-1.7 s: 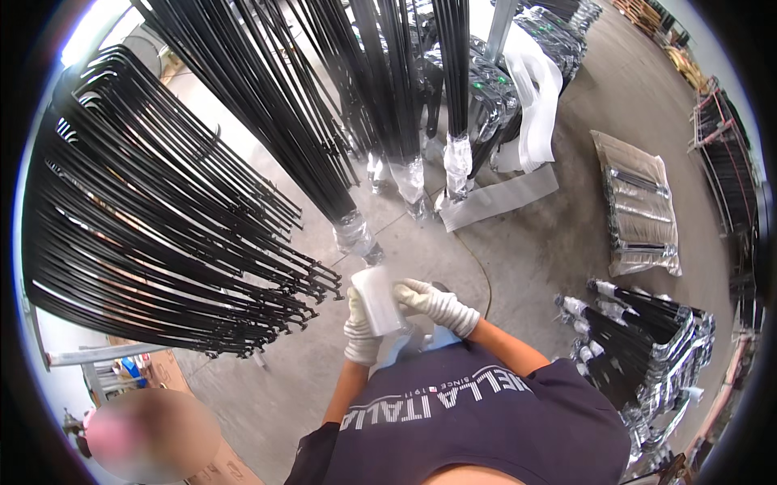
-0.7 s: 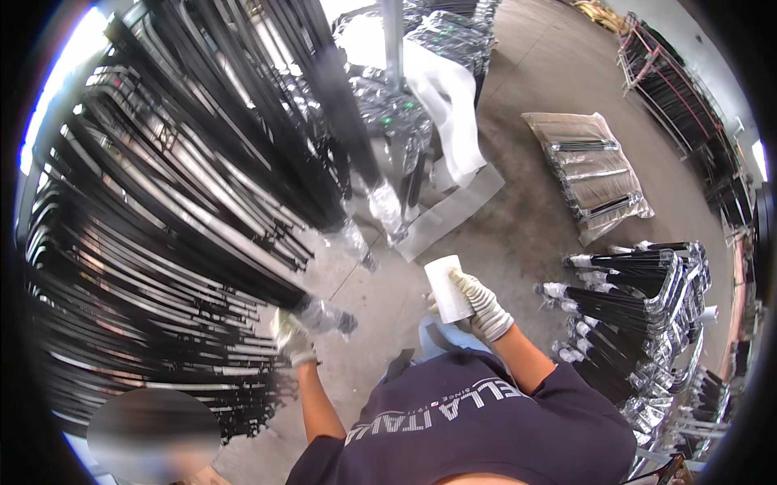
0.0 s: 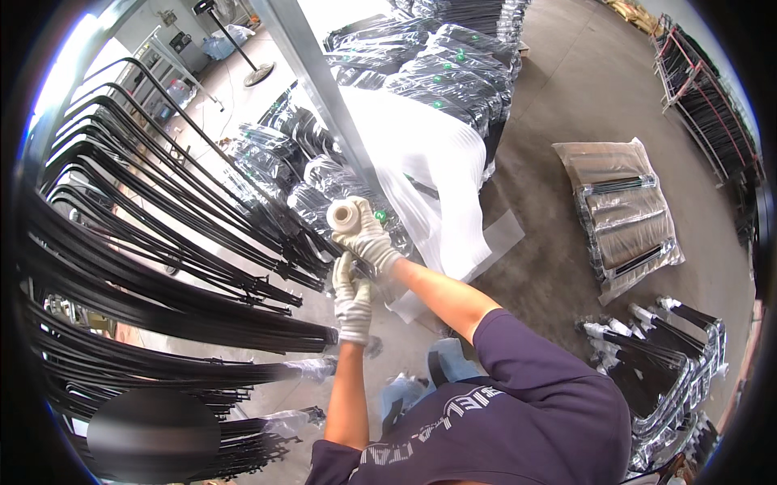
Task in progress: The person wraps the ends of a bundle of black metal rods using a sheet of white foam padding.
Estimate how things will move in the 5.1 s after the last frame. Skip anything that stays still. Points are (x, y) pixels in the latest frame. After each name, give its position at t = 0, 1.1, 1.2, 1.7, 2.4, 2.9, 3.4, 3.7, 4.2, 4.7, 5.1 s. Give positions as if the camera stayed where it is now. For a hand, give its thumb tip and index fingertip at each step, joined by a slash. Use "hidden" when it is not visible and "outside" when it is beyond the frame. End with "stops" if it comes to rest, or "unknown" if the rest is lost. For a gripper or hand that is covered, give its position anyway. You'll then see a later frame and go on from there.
white foam padding sheet: (419, 145) (418, 123) (404, 125) (494, 29) (405, 448) (366, 468) outside outside outside (330, 389) (336, 359)
left hand: (364, 281)/(347, 256) (362, 226)/(349, 208) (378, 225)/(376, 205) (446, 211)/(432, 190) outside/(353, 468) outside outside/(229, 483) (219, 484)/(207, 478) outside/(242, 477) (351, 443)/(359, 427) (357, 347)/(357, 334)
right hand: (333, 234)/(348, 200) (409, 126)/(415, 124) (409, 106)/(410, 112) (566, 35)/(561, 20) (385, 482)/outside (322, 475)/(317, 472) outside unknown

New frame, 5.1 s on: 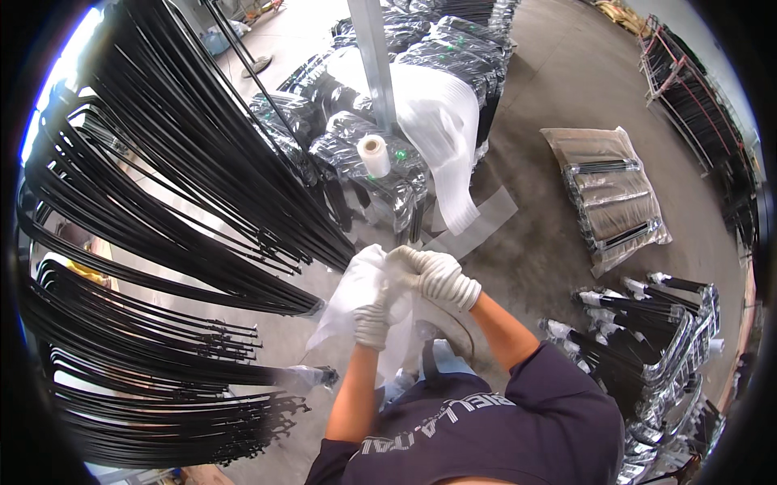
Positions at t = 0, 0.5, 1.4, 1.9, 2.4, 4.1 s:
white foam padding sheet: (358, 297) (320, 276) (298, 460) (229, 430) (232, 441) (247, 438)
bundle of black metal rods: (198, 365) (198, 365) (198, 365) (157, 322) (164, 314) (174, 316)
left hand: (382, 280)/(380, 271) (406, 279)/(409, 276) (243, 433)/(234, 425) (193, 423)/(174, 416) (187, 393)/(179, 385) (204, 416)/(196, 408)
right hand: (396, 277)/(396, 260) (397, 274)/(379, 255) (288, 413)/(276, 396) (173, 400)/(169, 362) (187, 404)/(182, 394) (195, 395)/(193, 392)

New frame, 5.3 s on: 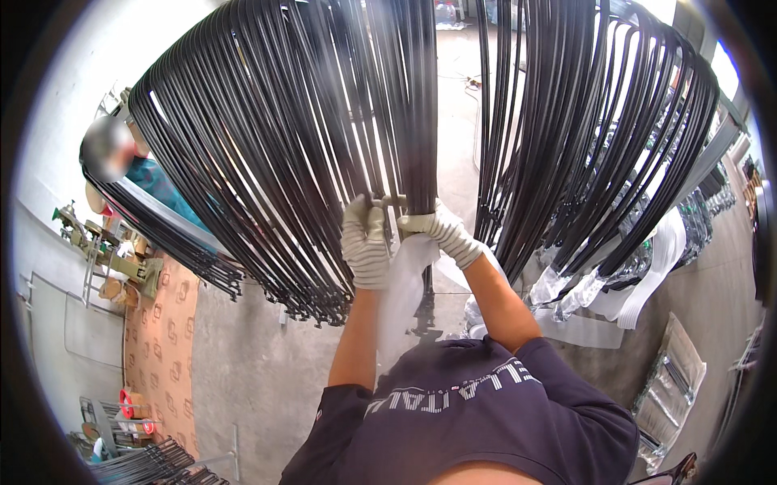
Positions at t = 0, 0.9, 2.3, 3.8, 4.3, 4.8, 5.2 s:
white foam padding sheet: (403, 291) (410, 283) (420, 311) (398, 338) (396, 334) (395, 331) (403, 334)
bundle of black metal rods: (416, 139) (419, 133) (466, 180) (491, 225) (487, 228) (486, 234) (495, 230)
left hand: (380, 208)/(373, 196) (395, 191)/(373, 175) (442, 230)/(453, 204) (430, 305)/(438, 307) (411, 310)/(417, 309) (419, 316)/(422, 312) (376, 318)/(376, 314)
right hand: (399, 222)/(393, 206) (409, 238)/(401, 226) (438, 251)/(436, 234) (447, 318)/(459, 308) (439, 317)/(438, 301) (435, 319)/(431, 303) (447, 321)/(448, 301)

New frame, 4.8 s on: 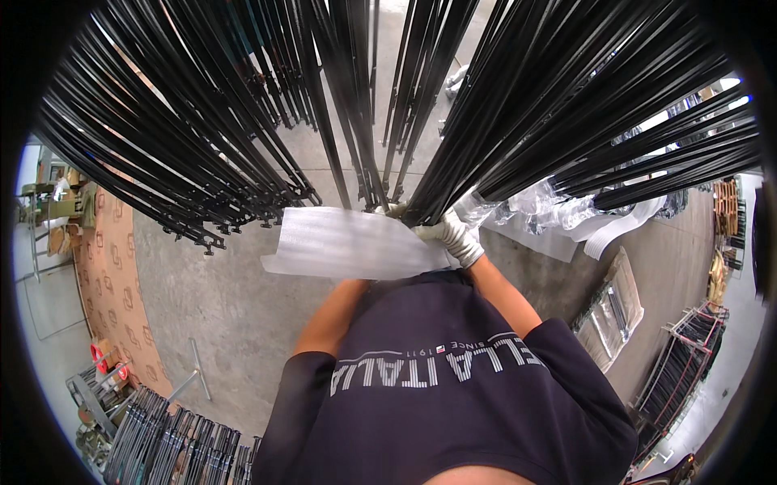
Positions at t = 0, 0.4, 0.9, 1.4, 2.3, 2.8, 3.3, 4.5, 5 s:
white foam padding sheet: (358, 245) (366, 243) (408, 247) (407, 249) (475, 212) (422, 239) (449, 263) (408, 267) (388, 258)
bundle of black metal rods: (486, 127) (499, 127) (507, 124) (461, 113) (421, 109) (427, 104) (393, 105) (353, 94) (331, 97)
left hand: (382, 215)/(386, 210) (327, 216)/(326, 209) (372, 191)/(343, 148) (439, 173)/(452, 165) (429, 195)/(432, 178) (415, 185)/(419, 167) (402, 185)/(410, 167) (401, 197)/(400, 172) (389, 202)/(394, 156)
right hand: (411, 232)/(404, 207) (422, 231)/(423, 203) (426, 226)/(428, 186) (441, 244)/(437, 208) (487, 247)/(489, 240) (462, 231)/(463, 199) (483, 270)/(483, 268) (408, 229)/(423, 205) (404, 219)/(405, 214)

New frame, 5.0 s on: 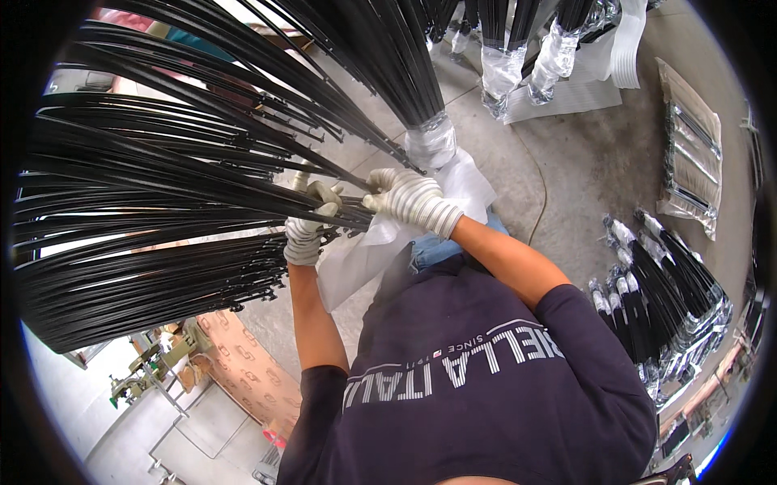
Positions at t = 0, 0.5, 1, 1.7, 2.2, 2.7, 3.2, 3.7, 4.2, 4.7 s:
white foam padding sheet: (382, 242) (388, 228) (387, 226) (391, 213) (388, 212) (373, 209) (394, 207) (397, 204) (397, 200) (398, 194)
bundle of black metal rods: (225, 176) (225, 167) (231, 145) (238, 145) (242, 147) (233, 152) (245, 159) (239, 171) stops
left hand: (334, 202)/(317, 159) (339, 193)/(335, 167) (343, 184)/(347, 164) (311, 180)/(338, 144) (345, 196)/(339, 146) (351, 197)/(348, 154) (354, 179)/(345, 159) (356, 177)/(343, 164) (338, 173)/(337, 159) (328, 176)/(327, 155)
right hand: (368, 200)/(373, 192) (380, 182)/(384, 173) (401, 175)/(407, 143) (385, 159)/(369, 130) (383, 156)/(380, 137) (351, 169)/(343, 152) (363, 154)/(367, 149) (368, 150)/(374, 145) (373, 145)/(375, 139) (371, 143)/(371, 138)

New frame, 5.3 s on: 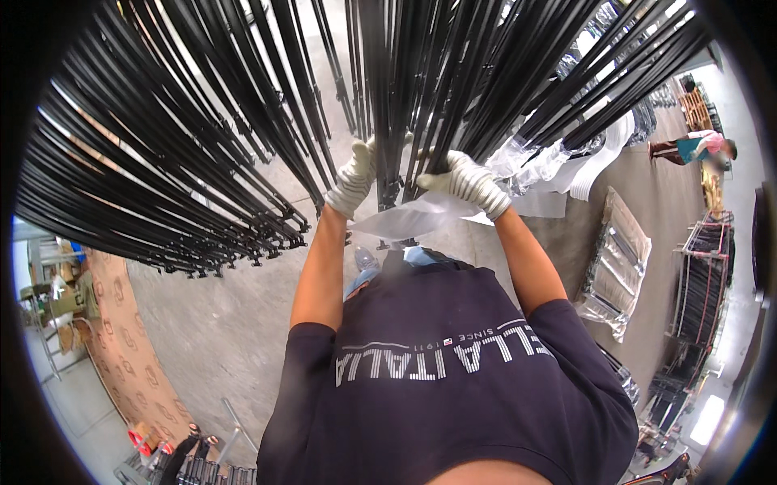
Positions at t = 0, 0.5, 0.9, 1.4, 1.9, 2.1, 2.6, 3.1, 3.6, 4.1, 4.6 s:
white foam padding sheet: (415, 218) (428, 237) (413, 252) (389, 264) (389, 253) (400, 245) (401, 250) (402, 254) (396, 271) (398, 264) (390, 249)
bundle of black metal rods: (401, 97) (403, 105) (403, 105) (403, 105) (375, 129) (400, 128) (400, 136) (410, 157) (406, 168) (411, 154) (396, 139)
left hand: (355, 148)/(400, 130) (333, 191)/(350, 178) (368, 250)/(366, 249) (368, 245)/(364, 240) (351, 224)/(351, 208) (369, 208)/(366, 188) (377, 210)/(372, 194) (390, 210)/(392, 199) (387, 220)/(390, 201) (380, 221)/(392, 205) (371, 210)/(334, 182)
right hand: (421, 181)/(418, 161) (445, 193)/(437, 190) (431, 213)/(428, 213) (410, 248)/(408, 240) (387, 218)/(390, 217) (390, 210)/(386, 211) (386, 214)/(389, 218) (403, 216)/(402, 214) (395, 228)/(395, 222) (395, 224)/(402, 206) (393, 216)/(389, 205)

